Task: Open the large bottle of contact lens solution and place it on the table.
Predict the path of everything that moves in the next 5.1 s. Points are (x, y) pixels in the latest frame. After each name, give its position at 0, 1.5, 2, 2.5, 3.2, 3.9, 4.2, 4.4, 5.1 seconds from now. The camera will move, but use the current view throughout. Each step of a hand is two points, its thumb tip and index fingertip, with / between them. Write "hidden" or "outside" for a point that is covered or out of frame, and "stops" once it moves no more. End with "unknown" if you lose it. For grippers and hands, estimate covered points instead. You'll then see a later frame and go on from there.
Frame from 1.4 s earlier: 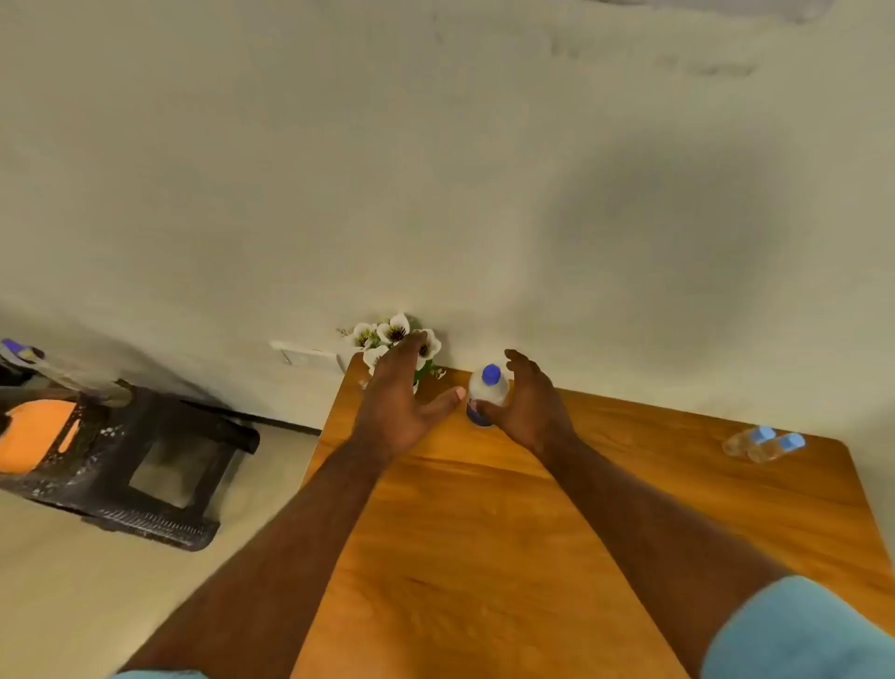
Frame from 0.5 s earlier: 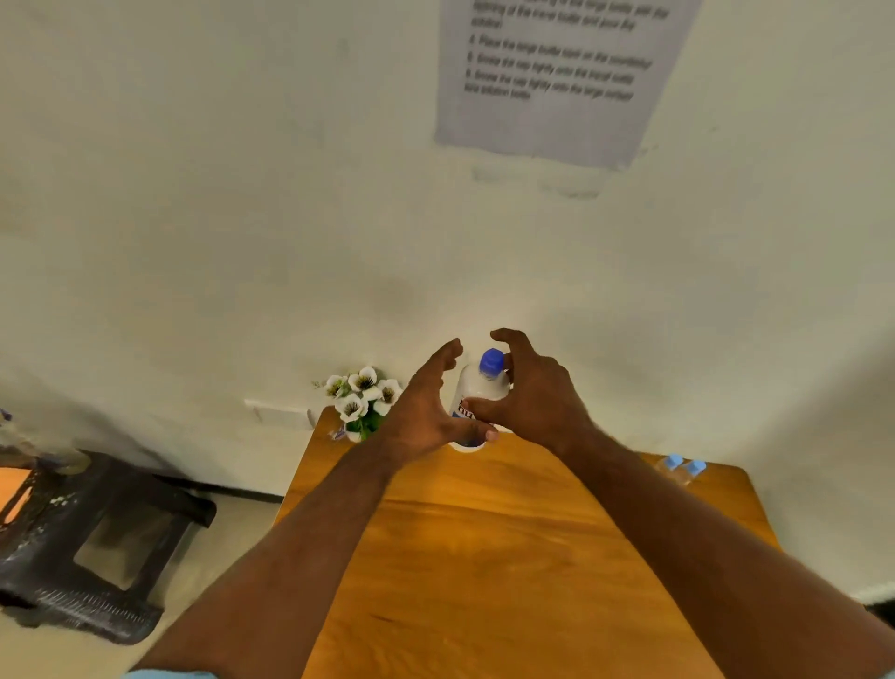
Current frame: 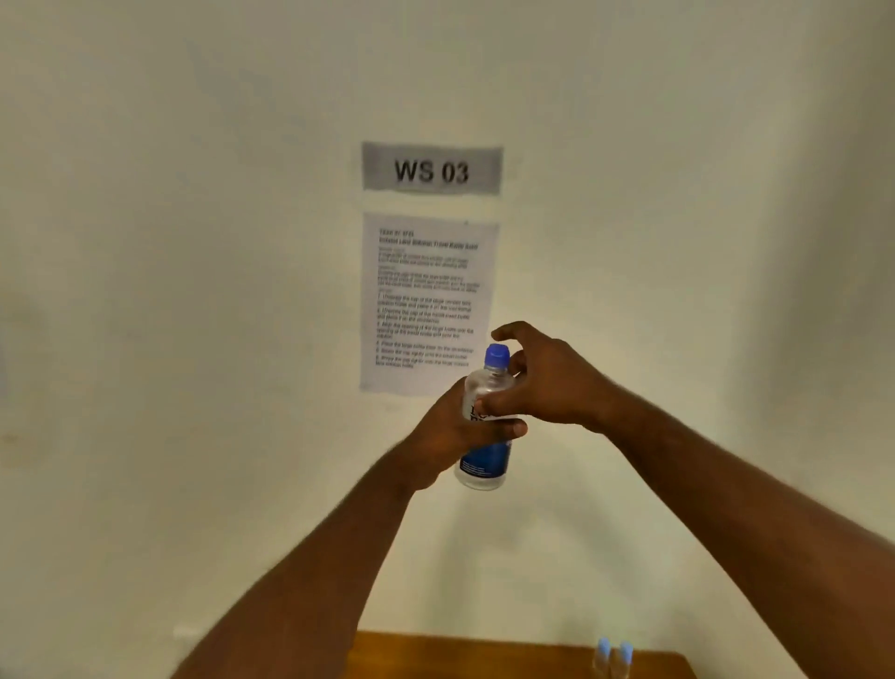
large clear solution bottle with blue label: (485, 431) (555, 354) (552, 357) (549, 365) (479, 419) (346, 660) outside outside outside
dark blue screw cap: (496, 357) (564, 264) (562, 272) (561, 282) (542, 330) (411, 656) outside outside outside
left hand: (519, 433)/(518, 387) (594, 332)/(571, 311) (592, 336)/(570, 315) (588, 348)/(567, 328) (519, 408)/(489, 361) outside/(358, 622) outside outside outside
right hand: (479, 409)/(492, 337) (566, 258)/(550, 248) (552, 258)/(554, 256) (532, 268)/(555, 279) (548, 333)/(550, 317) (406, 675)/(407, 634) outside outside outside

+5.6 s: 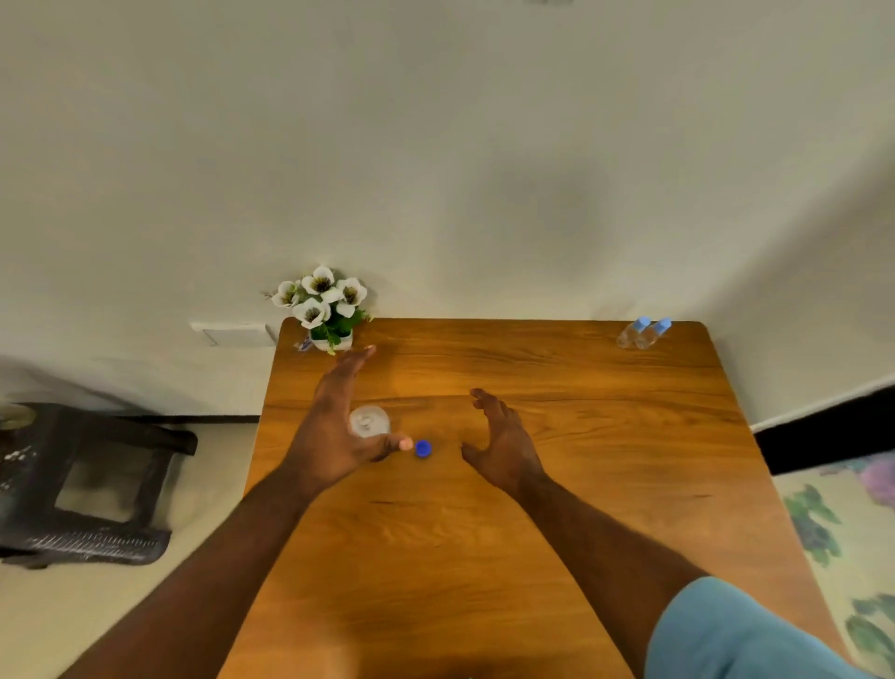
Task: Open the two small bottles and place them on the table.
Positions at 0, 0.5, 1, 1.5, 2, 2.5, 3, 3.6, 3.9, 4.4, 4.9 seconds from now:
small clear travel bottle: (628, 336) (628, 336) (628, 336) (625, 346) (551, 432) (508, 486) (504, 444) (654, 163) outside hidden hidden
small light blue cap: (642, 323) (642, 323) (642, 323) (637, 331) (560, 417) (514, 473) (517, 427) (707, 104) outside hidden hidden
small clear travel bottle: (647, 337) (647, 337) (647, 337) (643, 348) (588, 433) (553, 481) stops
small light blue cap: (663, 325) (663, 325) (663, 325) (652, 333) (597, 419) (559, 468) stops
left hand: (411, 444)/(371, 347) (584, 364)/(558, 301) (637, 346)/(613, 317) (646, 344)/(627, 329) (568, 435)/(553, 415) (522, 488)/(507, 464) (519, 460)/(507, 427) (676, 219)/(671, 177) outside unknown
right hand: (461, 447)/(475, 389) (608, 368)/(635, 343) (659, 349)/(677, 332) (646, 345)/(646, 334) (594, 437)/(592, 416) (555, 480)/(551, 467) (557, 467)/(567, 406) (710, 129)/(722, 103) outside unknown

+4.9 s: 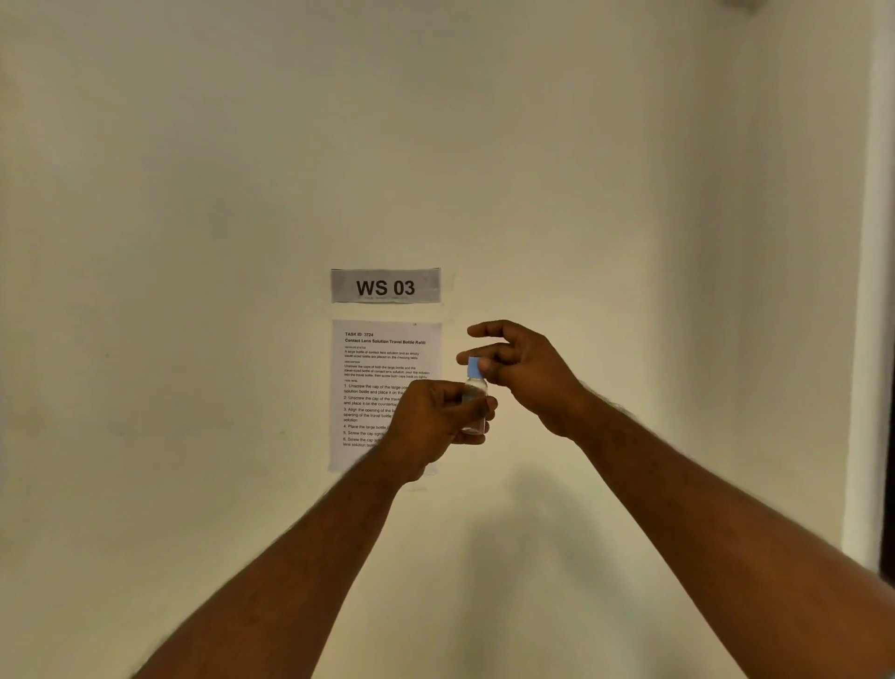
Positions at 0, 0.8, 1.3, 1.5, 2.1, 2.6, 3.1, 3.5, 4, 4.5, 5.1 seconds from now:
small clear travel bottle: (475, 406) (462, 413) (461, 413) (457, 422) outside outside outside outside stops
small light blue cap: (475, 367) (463, 371) (462, 372) (468, 358) (448, 603) outside outside outside outside stops
small clear travel bottle: outside outside outside outside outside outside outside outside outside outside (490, 674)
small light blue cap: outside outside outside outside outside outside outside outside outside outside (489, 638)
left hand: (487, 397)/(493, 402) (475, 402)/(479, 406) (471, 407)/(475, 413) (470, 421)/(471, 425) outside/(393, 662) outside outside outside outside outside (499, 672)/(488, 667)
right hand: (479, 363)/(472, 337) (462, 373)/(460, 343) (451, 377)/(457, 356) (463, 366)/(456, 350) (445, 625)/(447, 586) outside outside outside outside outside (494, 643)/(494, 630)

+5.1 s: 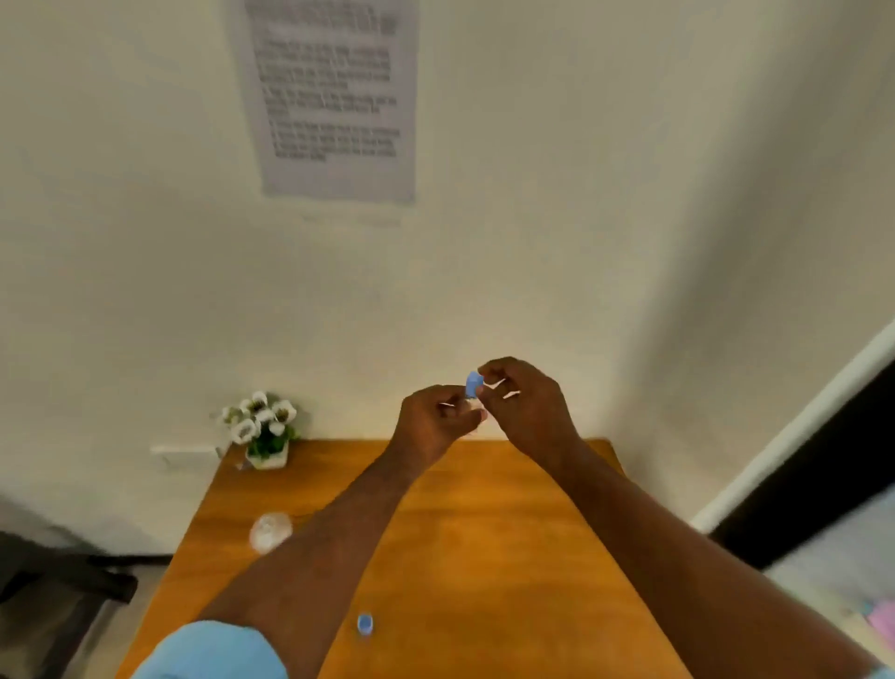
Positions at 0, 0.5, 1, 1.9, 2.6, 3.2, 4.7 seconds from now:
small clear travel bottle: (471, 410) (469, 163) (472, 101) (480, 100) (469, 125) (443, 421) (425, 615)
small light blue cap: (474, 384) (475, 73) (477, 0) (484, 4) outside (502, 374) (449, 610)
left hand: (482, 412)/(471, 406) (501, 140)/(487, 156) (500, 77)/(494, 104) (511, 75)/(501, 98) (498, 113)/(489, 135) (459, 439)/(444, 417) (424, 604)/(400, 542)
right hand: (480, 390)/(481, 378) (454, 86)/(480, 74) outside outside outside (500, 391)/(502, 358) (443, 570)/(428, 530)

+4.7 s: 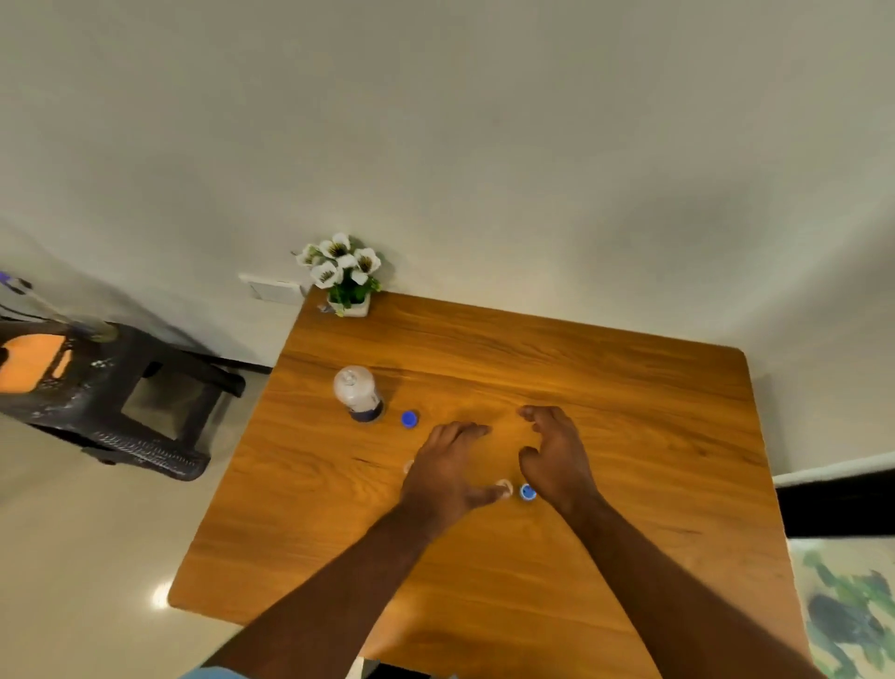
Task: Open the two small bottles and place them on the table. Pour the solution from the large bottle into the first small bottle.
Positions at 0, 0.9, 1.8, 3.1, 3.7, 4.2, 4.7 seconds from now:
large clear solution bottle with blue label: (358, 393) (349, 388) (488, 387) hidden hidden hidden hidden
small clear travel bottle: (408, 469) (408, 469) (431, 434) (835, 6) (773, 64) (777, 69) (743, 71)
left hand: (510, 491)/(490, 424) (390, 494)/(374, 439) (437, 444)/(435, 425) outside (891, 27)/outside (886, 26)/outside (845, 29)/outside
right hand: (531, 458)/(519, 415) (342, 416)/(361, 373) (480, 389)/(521, 343) outside outside unknown

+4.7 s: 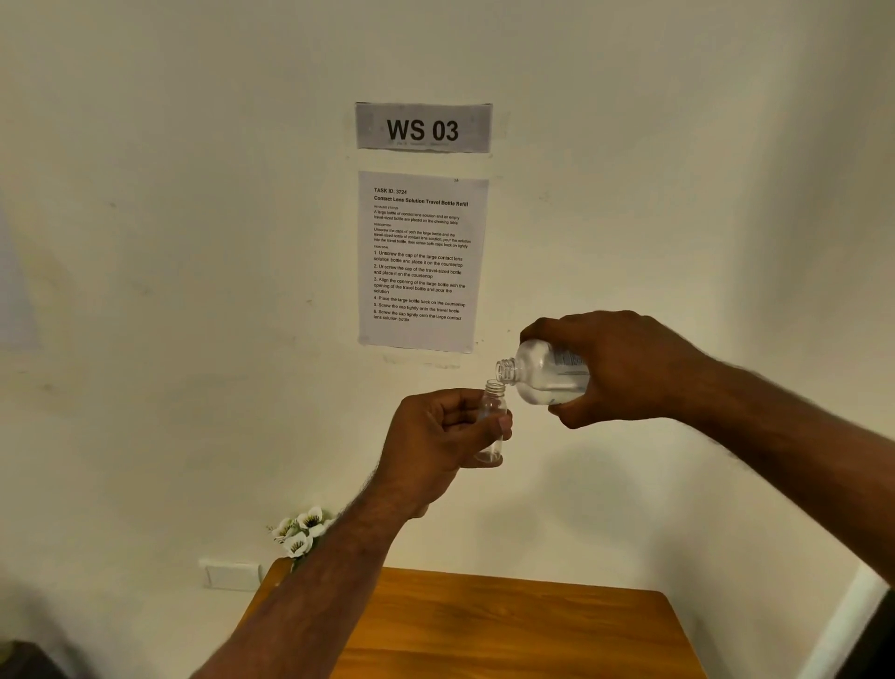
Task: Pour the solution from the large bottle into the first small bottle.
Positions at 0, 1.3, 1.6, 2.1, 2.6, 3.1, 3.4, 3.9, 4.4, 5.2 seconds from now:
large clear solution bottle with blue label: (551, 372) (544, 372) (544, 370) (546, 368) (544, 369) (540, 368) (537, 367) (532, 367) stops
small clear travel bottle: (491, 424) (485, 423) (485, 422) (488, 421) (487, 421) (482, 421) (479, 421) stops
left hand: (503, 418)/(500, 400) (497, 420)/(495, 402) (497, 417)/(496, 399) (500, 416)/(499, 399) (498, 417)/(499, 399) (493, 416)/(491, 399) (491, 416)/(489, 400) stops
right hand: (554, 412)/(523, 343) (548, 408)/(515, 340) (549, 406)/(516, 339) (551, 405)/(518, 337) (550, 405)/(515, 337) (545, 404)/(510, 337) (542, 402)/(508, 338) (539, 403)/(503, 339) stops

